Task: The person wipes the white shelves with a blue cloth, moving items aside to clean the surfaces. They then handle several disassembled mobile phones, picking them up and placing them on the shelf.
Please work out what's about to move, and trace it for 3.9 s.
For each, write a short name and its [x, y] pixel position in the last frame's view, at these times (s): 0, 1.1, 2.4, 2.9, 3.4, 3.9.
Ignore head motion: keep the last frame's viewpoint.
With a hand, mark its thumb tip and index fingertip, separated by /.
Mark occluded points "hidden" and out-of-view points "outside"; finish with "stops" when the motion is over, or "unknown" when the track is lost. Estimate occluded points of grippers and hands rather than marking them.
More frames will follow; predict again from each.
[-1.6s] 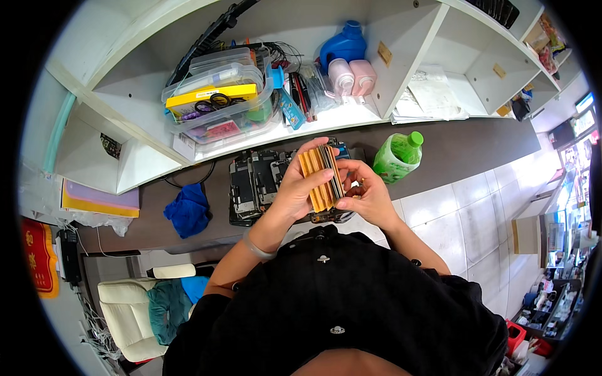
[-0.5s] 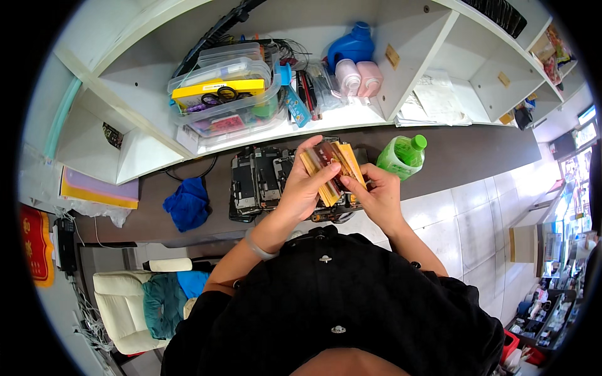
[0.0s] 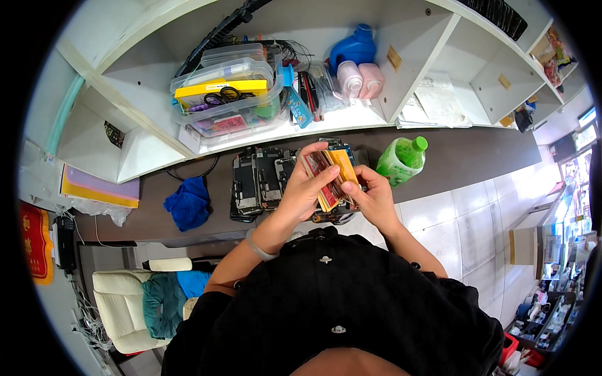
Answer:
stack of yellow and red cards: [330, 177] [335, 175] [317, 176] [329, 188] [325, 178] [346, 158]
left hand: [335, 167]/[326, 145] [313, 164]/[325, 134] [309, 162]/[306, 160] [331, 174]/[337, 169] [320, 165]/[328, 167] [330, 161]/[327, 146]
right hand: [341, 183]/[342, 178] [367, 164]/[366, 146] [320, 191]/[325, 166] [326, 221]/[329, 151] [323, 210]/[331, 151] [356, 165]/[354, 154]

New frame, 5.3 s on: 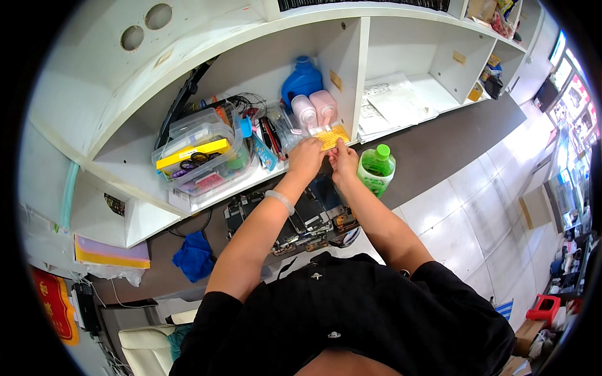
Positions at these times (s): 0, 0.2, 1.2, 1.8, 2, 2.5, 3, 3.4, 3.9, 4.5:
black phone screen assembly: hidden hidden [279, 205] [279, 205] [279, 205] [279, 205] [276, 206] [289, 200] [304, 194] [249, 211]
left hand: [323, 152]/[320, 147] [323, 151]/[319, 146] [195, 240]/[221, 222] [266, 225]/[270, 216] [272, 222]/[272, 213] [265, 223]/[268, 215] [265, 222]/[268, 214] [276, 215]/[276, 210] [286, 207]/[282, 204] [265, 220]/[261, 212]
right hand: [341, 137]/[340, 147] [339, 136]/[338, 146] [296, 228]/[291, 203] [307, 221]/[310, 199] [307, 224]/[310, 201] [307, 219]/[306, 197] [300, 223]/[302, 201] [311, 205]/[313, 190] [324, 200]/[324, 184] [281, 226]/[273, 210]

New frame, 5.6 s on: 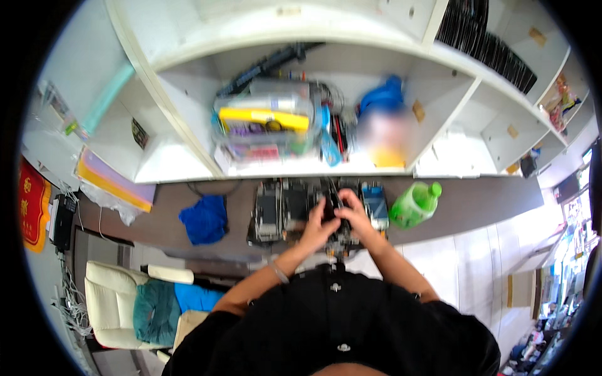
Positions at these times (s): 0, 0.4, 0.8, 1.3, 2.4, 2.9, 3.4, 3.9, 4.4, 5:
blue cloth: [205, 220] [205, 220] [205, 220] [205, 220] outside [376, 7] outside [318, 12] [387, 7] [260, 5]
black phone screen assembly: [332, 202] [335, 193] [324, 212] stops
left hand: [333, 221]/[322, 197] [335, 212]/[328, 194] [323, 212]/[326, 207] [259, 212]/[250, 200] [245, 13]/outside outside outside outside [187, 7]/outside [147, 62]/[155, 27]
right hand: [335, 212]/[338, 197] [337, 206]/[342, 196] [324, 204]/[327, 201] [320, 220]/[322, 206] outside [377, 3]/[380, 3] outside [314, 6]/[312, 5] outside outside

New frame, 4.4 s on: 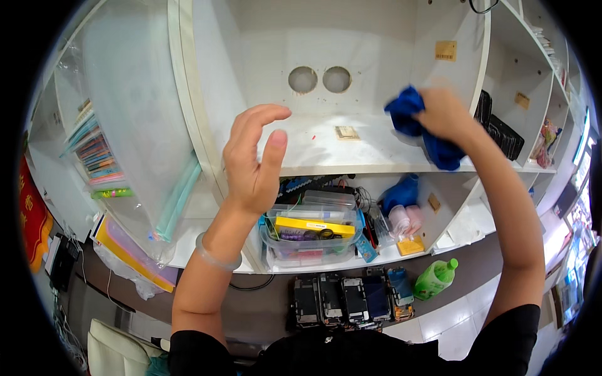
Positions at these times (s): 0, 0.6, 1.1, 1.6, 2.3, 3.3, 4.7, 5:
blue cloth: [419, 124] [297, 107] [357, 119] [300, 115] [302, 117] [385, 98] [432, 200] [494, 345]
left hand: [282, 128]/[285, 114] [237, 179]/[237, 135] [252, 198]/[242, 176] [259, 214]/[244, 184] [260, 198]/[249, 178] [262, 214]/[254, 196] [261, 215]/[285, 209] [322, 228]/[345, 228]
right hand: [413, 111]/[415, 103] [295, 89]/[303, 97] [342, 115]/[359, 117] [268, 107]/[288, 110] [278, 93]/[280, 95] [371, 76]/[371, 85] [440, 195]/[437, 177] [516, 329]/[511, 330]

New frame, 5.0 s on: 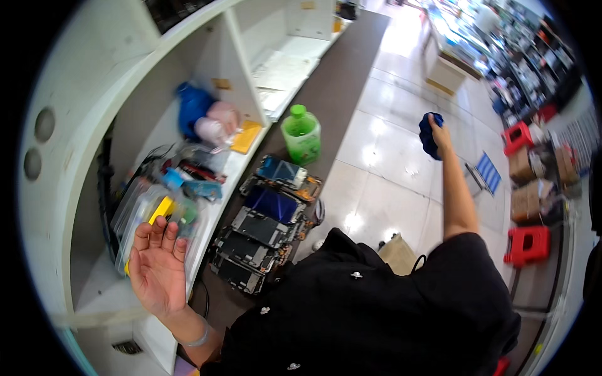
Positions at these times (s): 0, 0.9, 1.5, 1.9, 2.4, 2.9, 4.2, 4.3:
blue cloth: [430, 136] outside [100, 112] [116, 87] [123, 85] [133, 97] [121, 99] [115, 100]
left hand: [129, 252]/[143, 225] [108, 289]/[90, 264] [119, 93]/[101, 143] [124, 65]/[124, 67] [119, 77]/[120, 74] [134, 80]/[134, 67] [112, 72]/[113, 71] [114, 78]/[113, 81]
right hand: [437, 108]/[433, 112] outside [113, 81]/[92, 62] [126, 24]/[114, 11] outside/[108, 7] [122, 12]/[107, 19] [120, 22]/[101, 32] [122, 21]/[109, 26]

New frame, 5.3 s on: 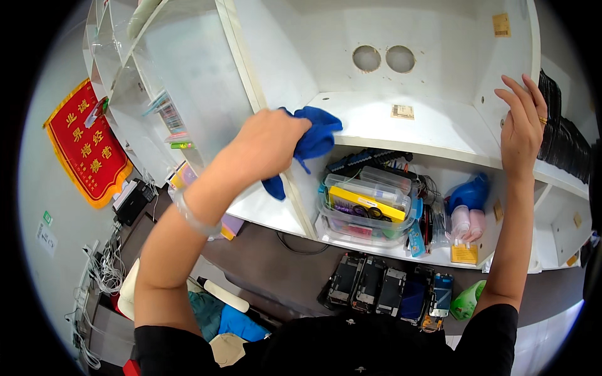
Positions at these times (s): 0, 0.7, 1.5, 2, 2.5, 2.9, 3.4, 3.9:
blue cloth: [310, 137] [320, 206] [326, 188] [322, 216] [314, 219] [312, 253] [288, 249] [280, 248]
left hand: [281, 142]/[298, 132] [288, 194]/[309, 179] [302, 188]/[318, 171] [278, 197]/[307, 185] [276, 209]/[290, 196] [279, 261]/[281, 225] [241, 258]/[236, 213] [224, 249]/[227, 231]
right hand: [516, 105]/[504, 94] [366, 199]/[358, 182] [330, 222]/[329, 199] [377, 202]/[369, 185] [337, 187]/[320, 186] [349, 215]/[317, 222] [331, 254]/[337, 213] [344, 257]/[338, 238]

